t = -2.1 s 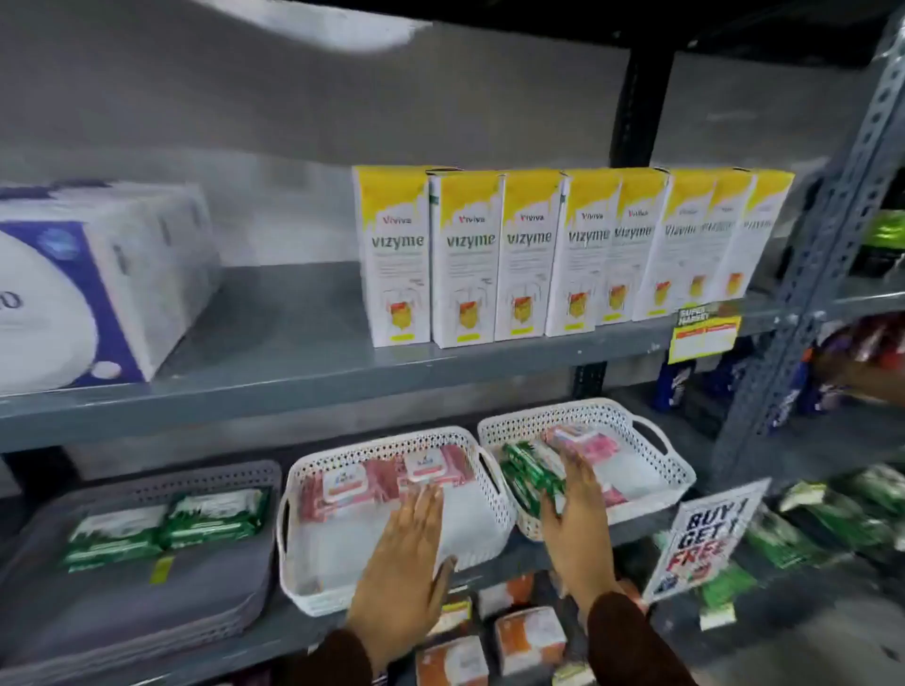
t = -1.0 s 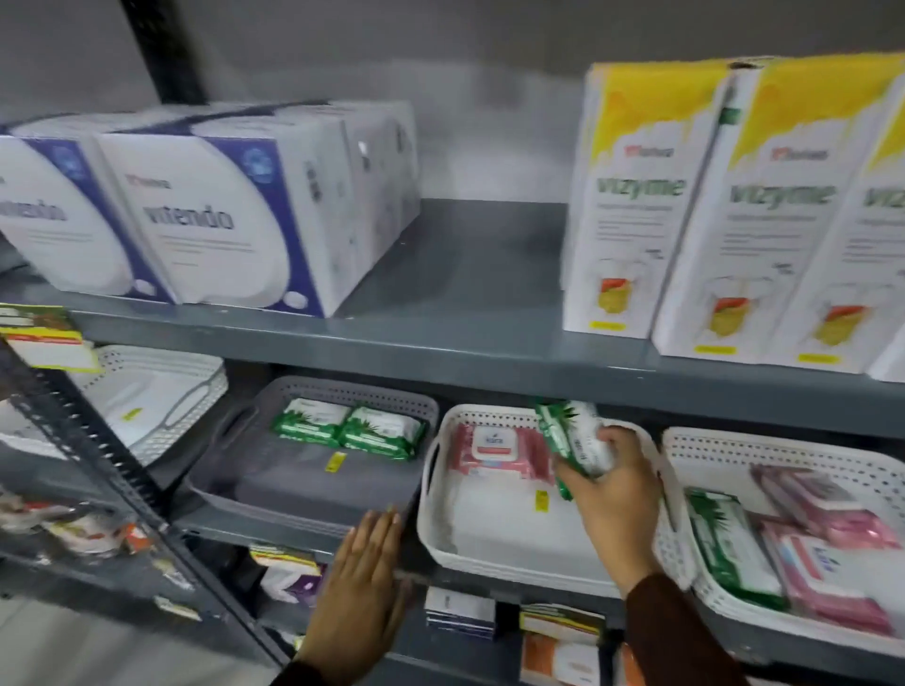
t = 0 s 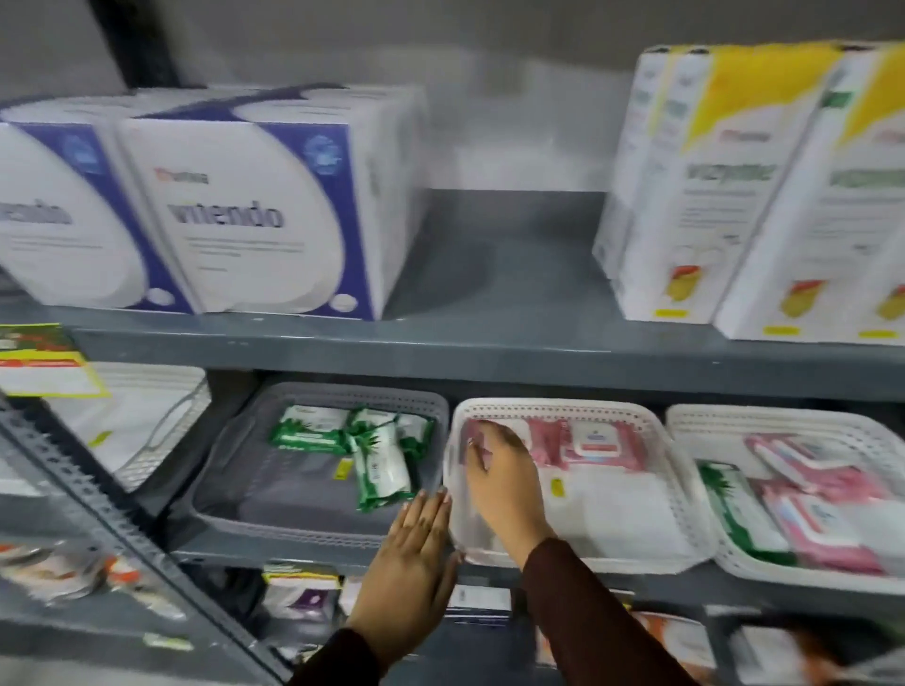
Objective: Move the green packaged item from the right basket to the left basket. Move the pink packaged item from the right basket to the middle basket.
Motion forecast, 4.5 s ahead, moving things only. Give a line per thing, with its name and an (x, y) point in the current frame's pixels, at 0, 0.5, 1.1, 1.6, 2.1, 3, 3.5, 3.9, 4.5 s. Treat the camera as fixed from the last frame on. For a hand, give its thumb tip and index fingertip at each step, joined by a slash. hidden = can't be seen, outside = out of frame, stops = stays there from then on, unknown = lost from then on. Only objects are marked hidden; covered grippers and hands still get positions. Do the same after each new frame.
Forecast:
green and white wipes pack: (744, 511) (734, 503) (735, 433) (417, 420) (299, 448) (325, 459) stops
pink Kara wipes pack: (820, 529) (820, 529) (820, 529) (820, 529) (812, 522) (795, 508) (693, 458) (621, 502) (645, 507)
pink Kara wipes pack: (817, 467) (817, 467) (817, 467) (817, 467) (817, 467) (817, 467) (817, 467) (817, 467) (796, 466)
left hand: (458, 552)/(446, 498) (688, 589)/(661, 539) (559, 563)/(539, 516) (332, 542)/(325, 522) (295, 548)/(297, 511) (642, 574)/(632, 536) (611, 576)/(589, 527) stops
right hand: (474, 445)/(472, 429) (738, 516)/(761, 486) (707, 457)/(765, 441) (415, 463)/(442, 425) (305, 454)/(321, 454) (807, 531)/(844, 500) (689, 471)/(716, 443) (606, 493)/(612, 474) (778, 476)/(796, 459)

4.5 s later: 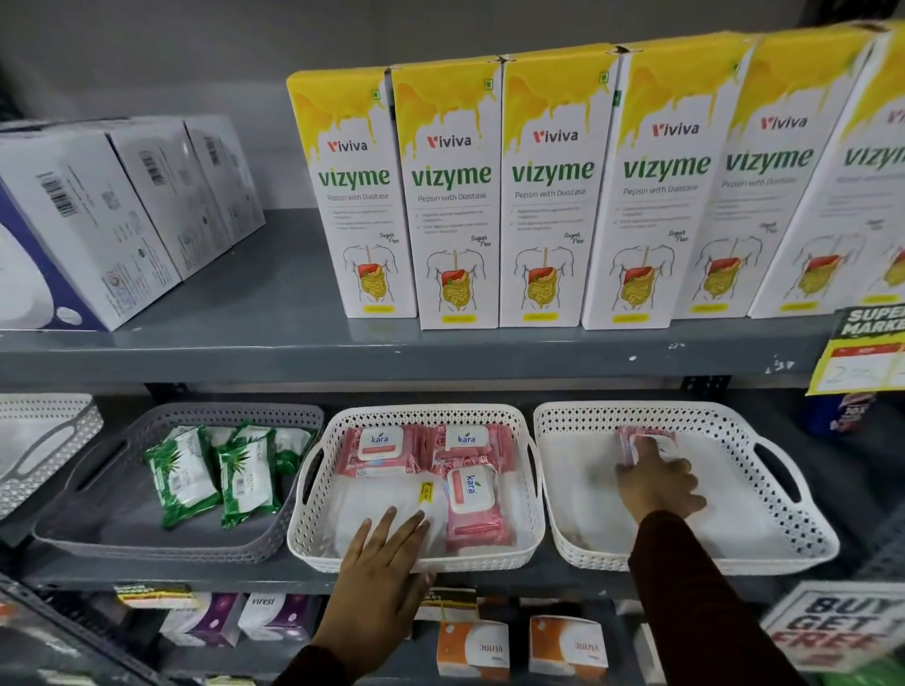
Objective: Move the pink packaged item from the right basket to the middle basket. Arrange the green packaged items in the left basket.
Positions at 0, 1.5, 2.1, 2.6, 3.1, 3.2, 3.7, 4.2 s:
green and white wipes pack: (247, 477) (247, 477) (247, 477) (247, 477) (247, 477) (237, 472) (242, 507) (227, 491)
green and white wipes pack: (182, 475) (182, 475) (182, 475) (182, 475) (182, 478) (183, 479) (149, 512) (150, 490)
pink Kara wipes pack: (474, 502) (460, 491) (460, 507) (458, 494) (468, 497) stops
pink Kara wipes pack: (651, 455) (391, 488) (382, 503) stops
left hand: (430, 575)/(427, 527) (375, 500)/(382, 463) (375, 494)/(378, 493) (371, 490)/(382, 480) (185, 471)/(194, 437) (190, 478)/(202, 443) (150, 514)/(169, 477) (157, 488)/(159, 458)
right hand: (623, 466)/(643, 448) (448, 499)/(469, 465) (475, 522)/(453, 494) (476, 511)/(446, 486) (242, 486)/(249, 462) (212, 483)/(231, 454) (249, 523)/(213, 497) (255, 505)/(205, 475)

